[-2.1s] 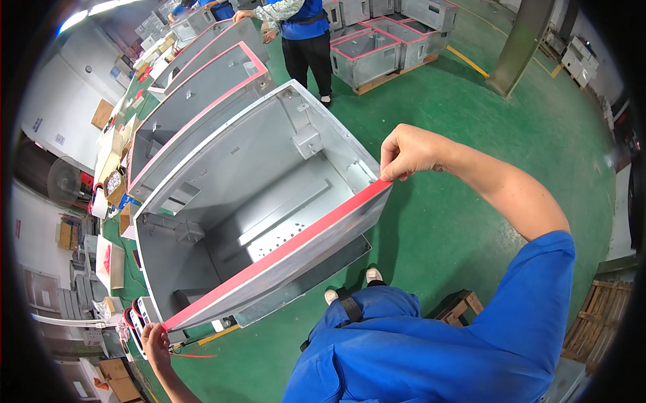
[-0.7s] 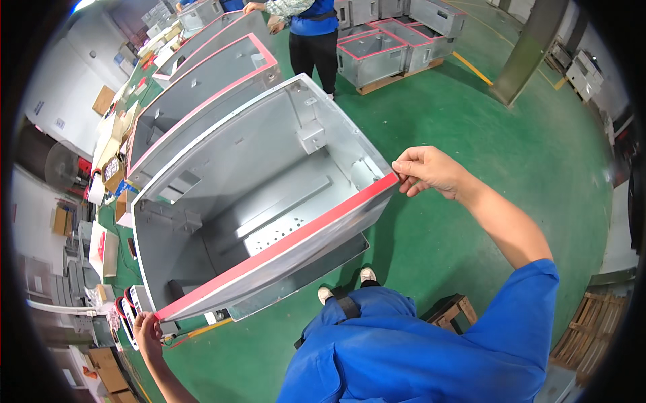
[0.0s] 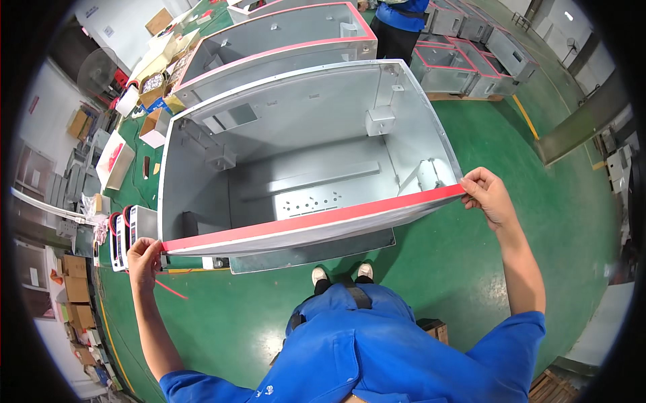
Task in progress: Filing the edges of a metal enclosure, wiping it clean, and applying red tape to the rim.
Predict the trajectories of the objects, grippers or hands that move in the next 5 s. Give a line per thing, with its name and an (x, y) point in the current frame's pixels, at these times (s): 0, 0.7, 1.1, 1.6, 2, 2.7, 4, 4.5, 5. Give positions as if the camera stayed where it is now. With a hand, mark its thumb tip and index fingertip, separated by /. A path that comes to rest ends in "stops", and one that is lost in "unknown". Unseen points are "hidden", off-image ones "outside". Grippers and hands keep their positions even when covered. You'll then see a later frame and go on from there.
red tape strip: (313, 220) (303, 221) (297, 221) (296, 223) (293, 222) (275, 226) (257, 229) (258, 230) (230, 236)
left hand: (156, 241)/(154, 246) (159, 242)/(158, 247) (161, 242)/(159, 246) (162, 241)/(159, 245) (163, 242)/(161, 246) (167, 241)/(165, 243) (169, 240)/(168, 243) (170, 242)/(166, 239) (170, 245)/(169, 235)
right hand: (463, 180)/(465, 183) (421, 210)/(425, 182) (376, 228)/(375, 190) (378, 230)/(377, 192) (368, 232)/(363, 197) (371, 229)/(364, 196) (295, 243)/(271, 218) (294, 242)/(272, 218) (189, 267)/(174, 244)

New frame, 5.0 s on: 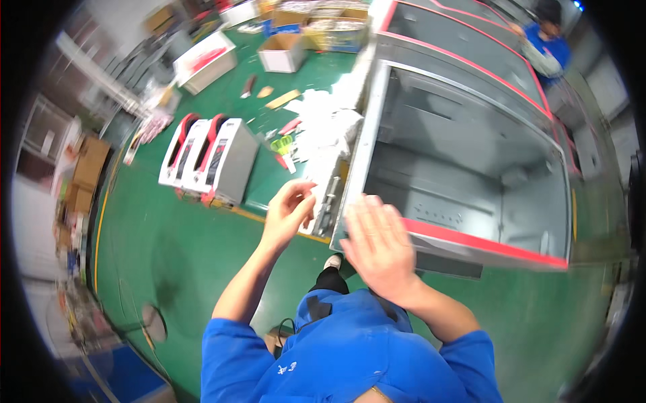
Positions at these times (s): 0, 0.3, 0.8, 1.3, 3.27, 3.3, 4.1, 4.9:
gray metal enclosure: (459, 171) (459, 171) (462, 189) (478, 210) (452, 204) (451, 202) stops
red tape strip: (462, 239) (466, 243) (459, 247) (489, 277) (497, 137) (494, 133) (498, 120) (498, 120)
red tape strip: hidden hidden hidden hidden hidden hidden (204, 206) (239, 262)
left hand: (311, 199)/(312, 186) (334, 211)/(350, 189) (346, 180)/(356, 170) (415, 303)/(439, 264) (446, 288)/(465, 263) (450, 287)/(468, 261) (202, 208)/(198, 207) (245, 267)/(242, 263)
right hand: (354, 243)/(357, 211) (387, 252)/(391, 225) (552, 261)/(566, 251) (517, 287)/(534, 271) (514, 295)/(504, 285) (514, 294)/(505, 285) (414, 288)/(414, 286) (241, 270)/(239, 255)

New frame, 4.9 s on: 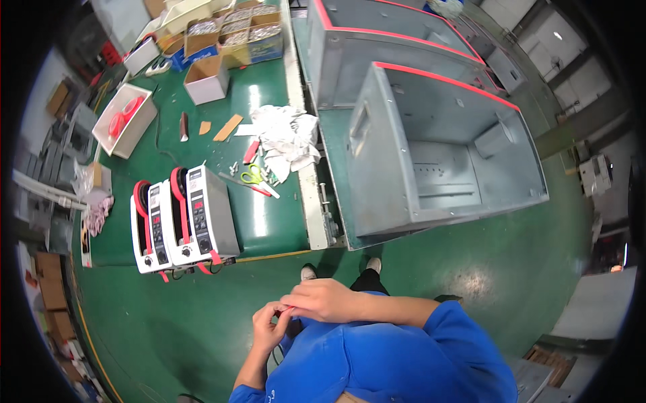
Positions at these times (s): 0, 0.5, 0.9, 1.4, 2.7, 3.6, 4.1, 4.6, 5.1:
red tape strip: (288, 309) (465, 253) (523, 200) (513, 189) (502, 196) stops
left hand: (292, 310)/(286, 308) (360, 285)/(361, 277) (402, 211)/(395, 212) (385, 202)/(386, 202) (360, 194)/(354, 208) (356, 199)/(351, 206) (351, 199)/(346, 206) (351, 200)/(346, 207) (359, 202)/(354, 210)
right hand: (300, 315)/(290, 302) (523, 232)/(523, 226) (563, 195)/(562, 196) (550, 188)/(549, 189) (542, 194)/(541, 195) stops

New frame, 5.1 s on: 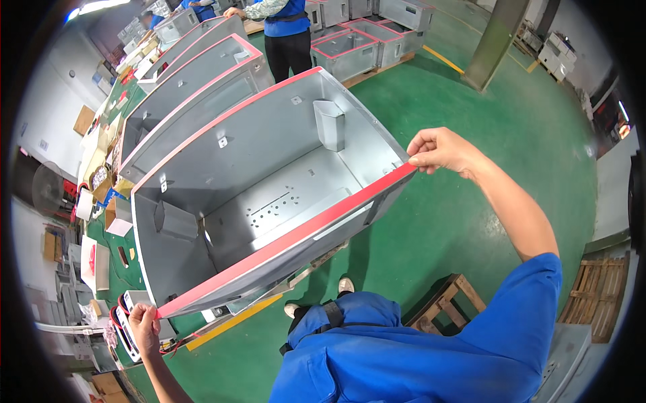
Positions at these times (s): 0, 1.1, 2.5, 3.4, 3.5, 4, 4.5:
red tape strip: (290, 238) (273, 252) (270, 252) (259, 259) (259, 259) (253, 262) (242, 267)
left hand: (150, 307)/(149, 313) (159, 307)/(156, 313) (160, 307)/(157, 313) (161, 306)/(158, 311) stops
right hand: (413, 159)/(412, 155) (415, 155)/(418, 155) (372, 214)/(359, 177) (373, 209)/(359, 174) (374, 209)/(359, 174) (321, 249)/(304, 214) (303, 261)/(275, 236)

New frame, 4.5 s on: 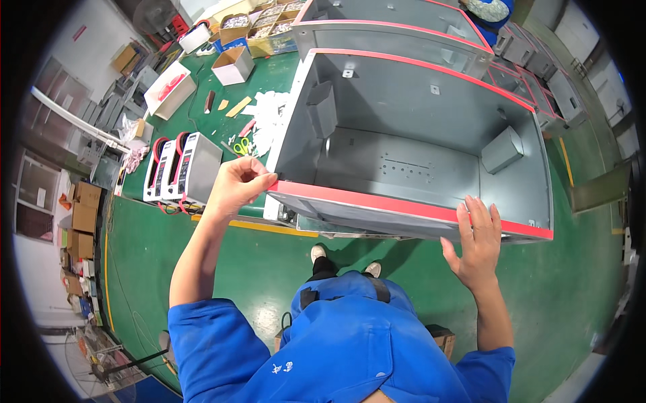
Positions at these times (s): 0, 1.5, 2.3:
red tape strip: (416, 209) (396, 205) (400, 206)
right hand: (449, 239)/(461, 207) (394, 227)/(389, 193) unknown

